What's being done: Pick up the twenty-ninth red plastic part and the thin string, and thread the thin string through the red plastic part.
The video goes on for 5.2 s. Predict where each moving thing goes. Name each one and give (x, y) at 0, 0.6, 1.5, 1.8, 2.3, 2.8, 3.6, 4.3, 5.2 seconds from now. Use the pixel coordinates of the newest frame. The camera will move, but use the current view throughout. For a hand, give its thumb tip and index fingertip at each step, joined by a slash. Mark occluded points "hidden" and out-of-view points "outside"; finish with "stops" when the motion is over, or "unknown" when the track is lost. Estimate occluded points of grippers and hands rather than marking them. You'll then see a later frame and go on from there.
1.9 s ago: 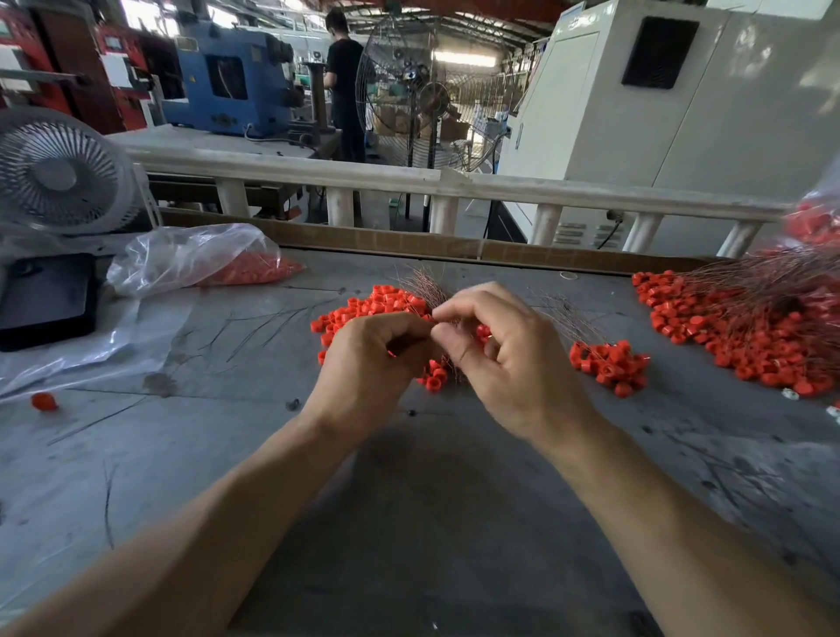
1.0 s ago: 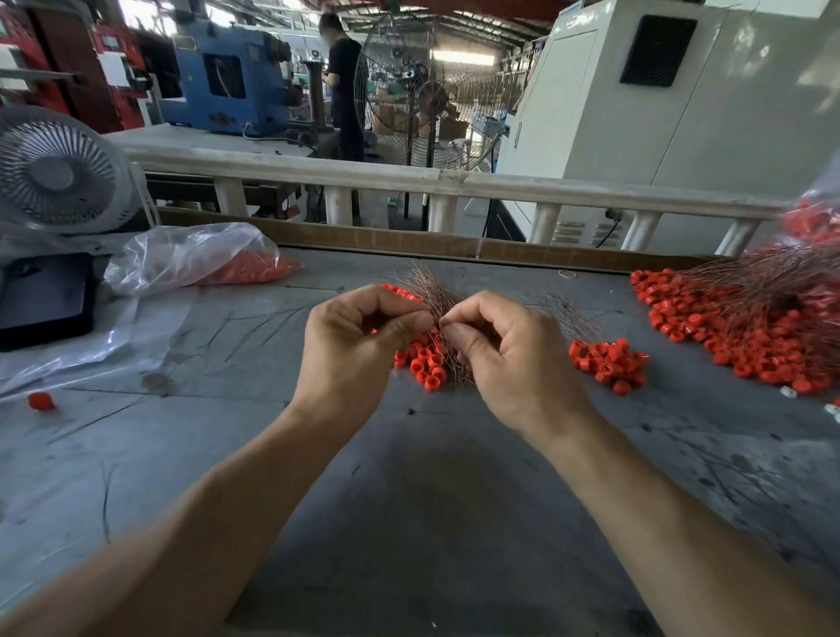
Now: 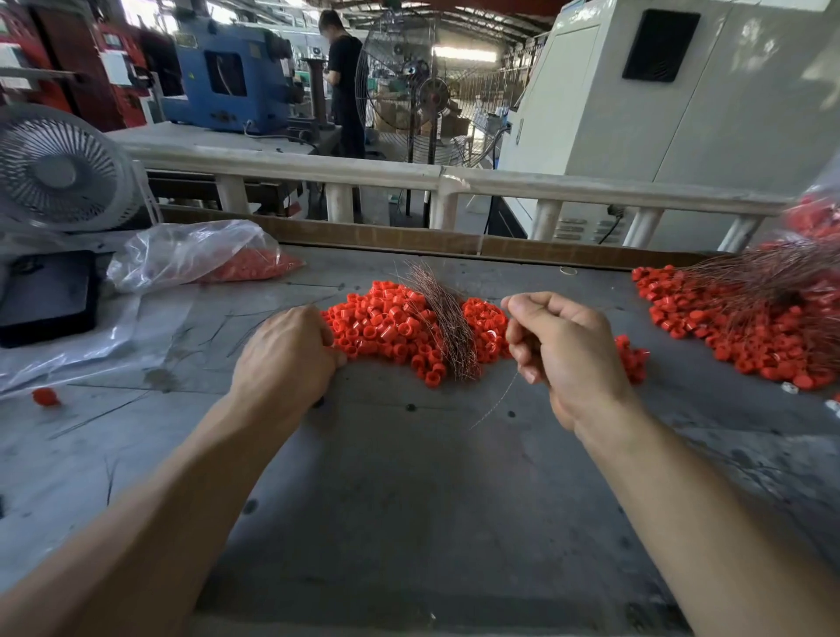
red plastic cap: hidden (331, 325) (424, 310) (432, 309) (437, 311) (443, 317) (442, 317) (429, 306) (426, 311)
thin copper-colored string: (511, 374) (500, 390) (459, 329) (453, 323) (451, 323) (456, 318) (457, 320) (451, 317) (436, 308)
left hand: (341, 352)/(331, 348) (342, 329)/(341, 318) (428, 330)/(426, 303) (429, 329)/(430, 298) (430, 331)/(434, 304) (429, 328)/(438, 305) (428, 329)/(442, 308) (421, 313)/(429, 305) (420, 315)/(422, 311)
right hand: (512, 304)/(503, 312) (474, 316)/(470, 327) (455, 317)/(453, 325) (451, 318)/(449, 327) (450, 322)/(449, 332) (457, 320)/(456, 330) (468, 323)/(454, 332) (472, 337)/(461, 332) (529, 344)/(539, 347)

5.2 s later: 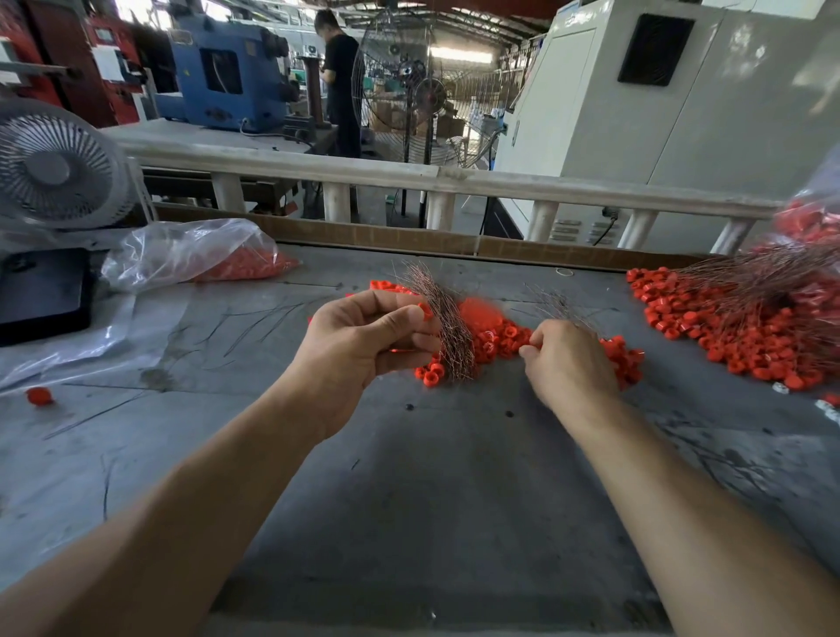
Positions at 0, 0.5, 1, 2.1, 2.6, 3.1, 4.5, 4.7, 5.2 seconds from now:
red plastic cap: (425, 311) (434, 323) (441, 326) (443, 319) (440, 317) (446, 318) (445, 320) (448, 323) (447, 332)
thin copper-colored string: (434, 309) (442, 315) (446, 314) (445, 302) (442, 300) (442, 295) (445, 270) (443, 280) (428, 309)
small red plastic insert: hidden (501, 325) (463, 311) (447, 318) (442, 315) (446, 318) (445, 320) (448, 323) (447, 332)
left hand: (420, 316)/(421, 312) (428, 328)/(430, 323) (434, 332)/(436, 326) (434, 331)/(437, 321) (432, 327)/(433, 318) (434, 321)/(447, 324) (423, 314)/(444, 329) (424, 315)/(440, 319) (425, 326)/(427, 329)
right hand: (526, 345)/(536, 348) (496, 327)/(495, 318) (467, 309)/(465, 314) (451, 332)/(452, 326) (449, 328)/(445, 317) (447, 328)/(448, 317) (435, 326)/(444, 310) (437, 327)/(443, 310) (441, 337)/(435, 326)

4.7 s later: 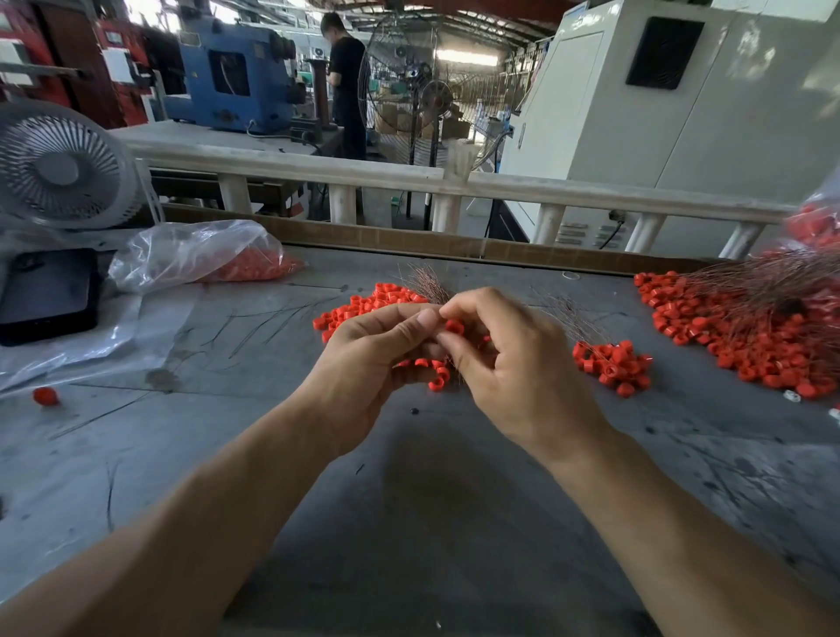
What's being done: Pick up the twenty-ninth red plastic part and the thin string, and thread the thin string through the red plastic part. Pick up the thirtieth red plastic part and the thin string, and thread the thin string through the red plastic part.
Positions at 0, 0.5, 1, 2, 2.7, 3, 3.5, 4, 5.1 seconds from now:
red plastic cap: (454, 327) (453, 336) (451, 345) hidden hidden hidden hidden hidden hidden
thin copper-colored string: (449, 284) (433, 313) (377, 283) (573, 319) hidden hidden hidden hidden hidden
thin copper-colored string: hidden hidden hidden hidden hidden hidden (438, 351) (413, 359) (409, 359)
small red plastic insert: (454, 327) (453, 336) (451, 345) hidden hidden hidden hidden hidden hidden
left hand: (430, 319)/(446, 323) (430, 330)/(433, 333) (406, 311)/(406, 314) (384, 329)/(401, 325) (419, 364)/(421, 368) (422, 367)/(426, 371) (420, 362)/(427, 369) (420, 337)/(425, 347) (367, 307)/(368, 299)
right hand: (442, 331)/(449, 314) (447, 341)/(441, 329) (446, 348)/(437, 342) (600, 330)/(597, 333) (477, 353)/(481, 354) (431, 344)/(442, 343) (444, 332)/(454, 347) (422, 354)/(435, 365) (450, 420)/(464, 425)

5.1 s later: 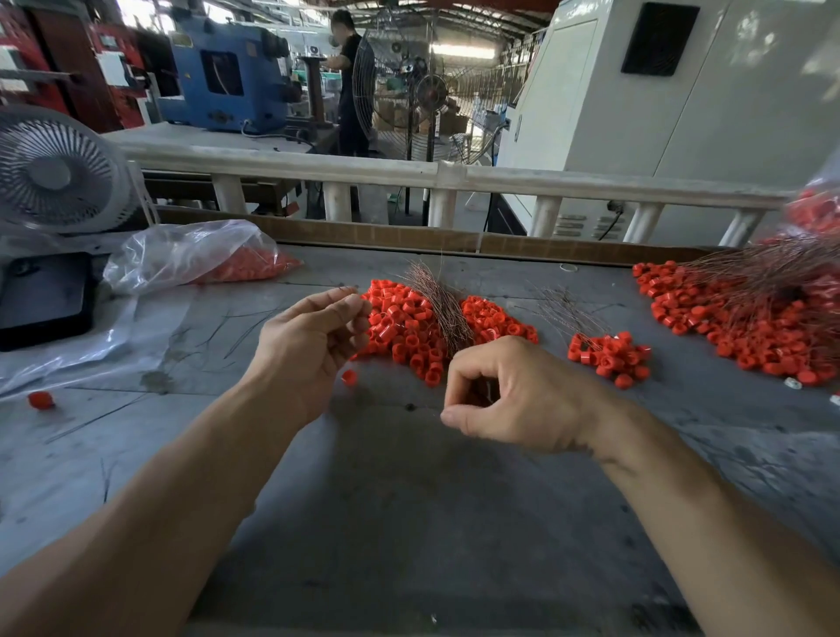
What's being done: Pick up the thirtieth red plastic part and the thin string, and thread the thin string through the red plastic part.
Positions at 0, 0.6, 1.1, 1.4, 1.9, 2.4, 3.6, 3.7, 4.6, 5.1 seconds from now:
red plastic cap: (349, 377) (349, 377) (349, 377) (349, 377) (349, 377) (349, 377) hidden hidden (432, 310) (436, 306)
thin copper-colored string: (403, 355) (417, 330) (438, 319) (429, 330) (429, 330) (456, 320) (461, 340) (457, 332) (449, 320) (449, 314)
left hand: (360, 304)/(361, 296) (401, 315)/(403, 316) (400, 312)/(402, 312) (410, 322)/(410, 319) (400, 316)/(399, 306) (382, 306)/(392, 288) (377, 393)/(371, 383) (387, 365)/(391, 355) (431, 330)/(431, 300) (423, 318)/(439, 290)
right hand: (445, 415)/(459, 420) (430, 333)/(441, 361) (473, 315)/(462, 321) (435, 335)/(442, 348) (447, 349)/(460, 359) (477, 317)/(476, 341) (462, 324)/(460, 340) (460, 319)/(456, 333) (450, 314)/(445, 328) (452, 311)/(447, 321)

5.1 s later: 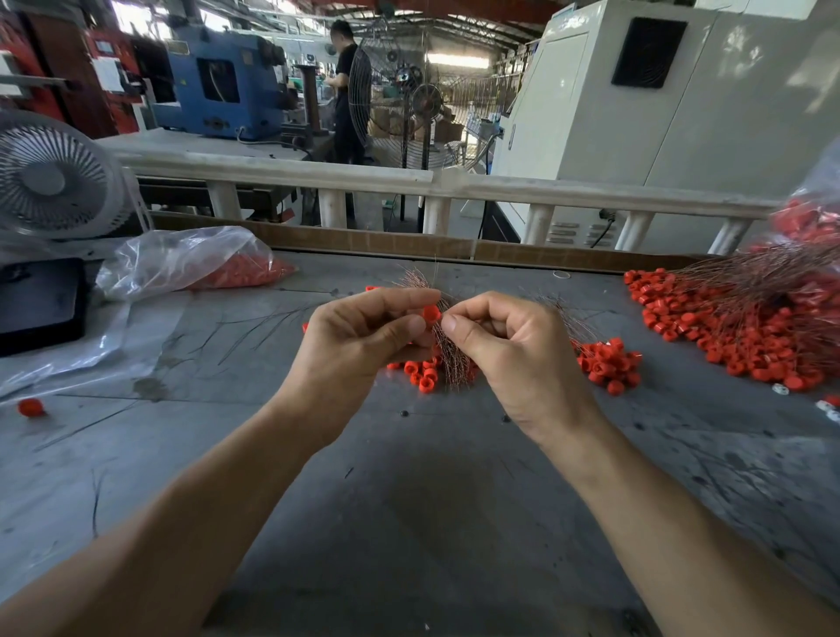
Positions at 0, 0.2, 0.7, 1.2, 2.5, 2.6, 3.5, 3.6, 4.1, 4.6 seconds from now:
thin copper-colored string: (444, 320) (443, 321) (441, 327) (433, 318) (434, 312) (433, 312) (434, 297) (433, 297) (432, 293) (433, 291)
small red plastic insert: hidden hidden hidden hidden (446, 329) (447, 329) (437, 323) (436, 324) (430, 323) (437, 322)
left hand: (418, 325)/(434, 297) (417, 326)/(430, 297) (412, 321)/(422, 303) (414, 326)/(421, 316) (419, 333)/(427, 323) (419, 333)/(425, 322) (426, 337)/(431, 326) (426, 337)/(431, 326) (423, 335)/(428, 327) (425, 328)/(439, 328)
right hand: (446, 317)/(441, 328) (447, 318)/(443, 329) (462, 326)/(440, 329) (510, 314)/(499, 320) (452, 336)/(452, 327) (450, 340)/(450, 331) (443, 332)/(439, 328) (443, 332)/(439, 328) (440, 336)/(434, 324) (439, 329)/(442, 322)

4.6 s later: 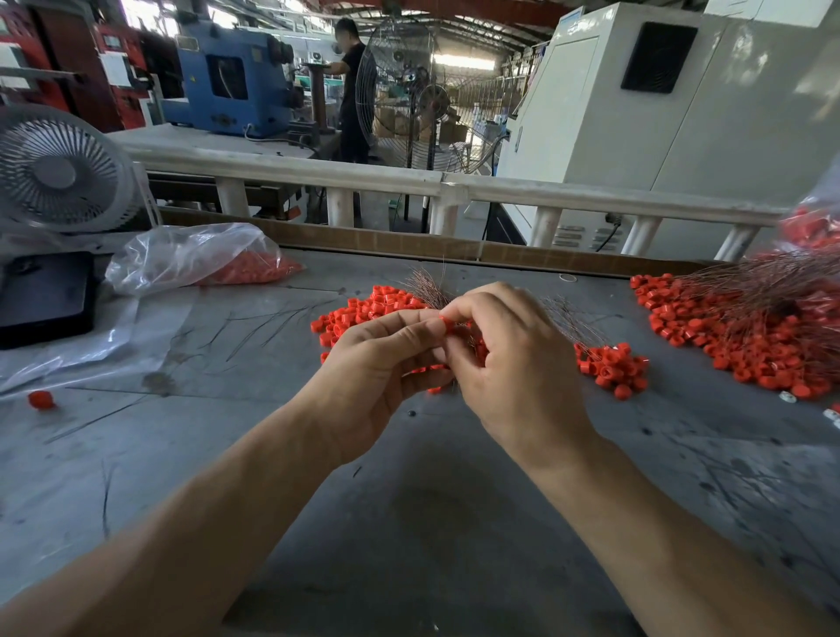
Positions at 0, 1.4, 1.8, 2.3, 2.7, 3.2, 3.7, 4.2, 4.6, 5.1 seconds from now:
red plastic cap: (448, 323) (448, 325) (455, 325) (447, 334) (451, 343) (459, 351) (482, 354) (523, 334) (617, 327) hidden
thin copper-colored string: (444, 292) (443, 288) (445, 283) (435, 304) (387, 300) (412, 329) (426, 336) (482, 330) (577, 322) (568, 324)
small red plastic insert: (448, 323) (448, 325) (455, 325) (447, 334) (451, 343) (459, 351) (482, 354) (523, 334) (617, 327) hidden
left hand: (435, 328)/(449, 329) (435, 328)/(448, 333) (432, 326)/(444, 334) (430, 328)/(429, 332) (398, 306)/(396, 307) (371, 299)/(371, 300) (337, 291)/(348, 299) (351, 306)/(359, 318) (363, 312)/(369, 330) (391, 332)/(391, 350)
right hand: (449, 330)/(452, 323) (446, 326)/(453, 322) (447, 331)/(443, 318) (440, 342)/(437, 326) (446, 350)/(437, 338) (456, 357)/(447, 352) (481, 357)/(471, 353) (522, 339)/(513, 333) (609, 329)/(605, 321) (585, 330)/(581, 321)

